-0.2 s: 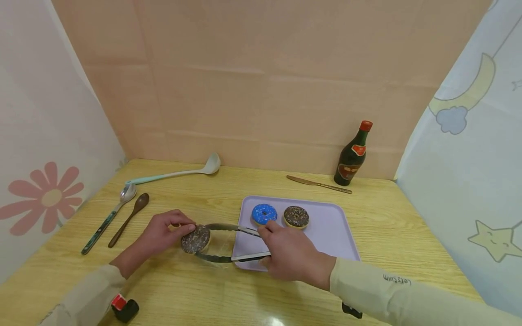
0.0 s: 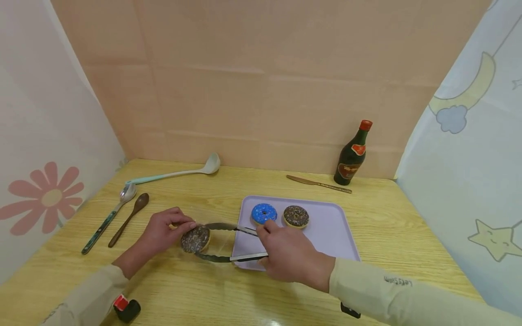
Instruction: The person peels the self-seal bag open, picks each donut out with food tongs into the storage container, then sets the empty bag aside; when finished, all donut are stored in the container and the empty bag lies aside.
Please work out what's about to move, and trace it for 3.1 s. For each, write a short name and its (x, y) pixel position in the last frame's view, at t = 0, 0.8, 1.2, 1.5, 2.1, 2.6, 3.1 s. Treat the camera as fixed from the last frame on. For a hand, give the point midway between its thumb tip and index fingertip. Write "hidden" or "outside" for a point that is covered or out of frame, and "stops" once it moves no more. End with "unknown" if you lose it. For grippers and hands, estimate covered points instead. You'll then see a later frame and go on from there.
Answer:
black-tipped metal food tongs: (234, 244) (249, 248) (273, 245) (305, 240) (362, 243) (365, 247) (388, 236)
chocolate sprinkled donut: (195, 239) (209, 241) (231, 231) (264, 218) (326, 214) (328, 221) (328, 221)
clear self-seal plastic bag: (211, 242) (201, 232) (195, 232) (197, 230) stops
left hand: (195, 228) (183, 222) (173, 220) (172, 219) (172, 220) (176, 224) (178, 224)
right hand: (262, 248) (281, 258) (302, 257) (335, 258) (391, 267) (394, 269) (410, 259)

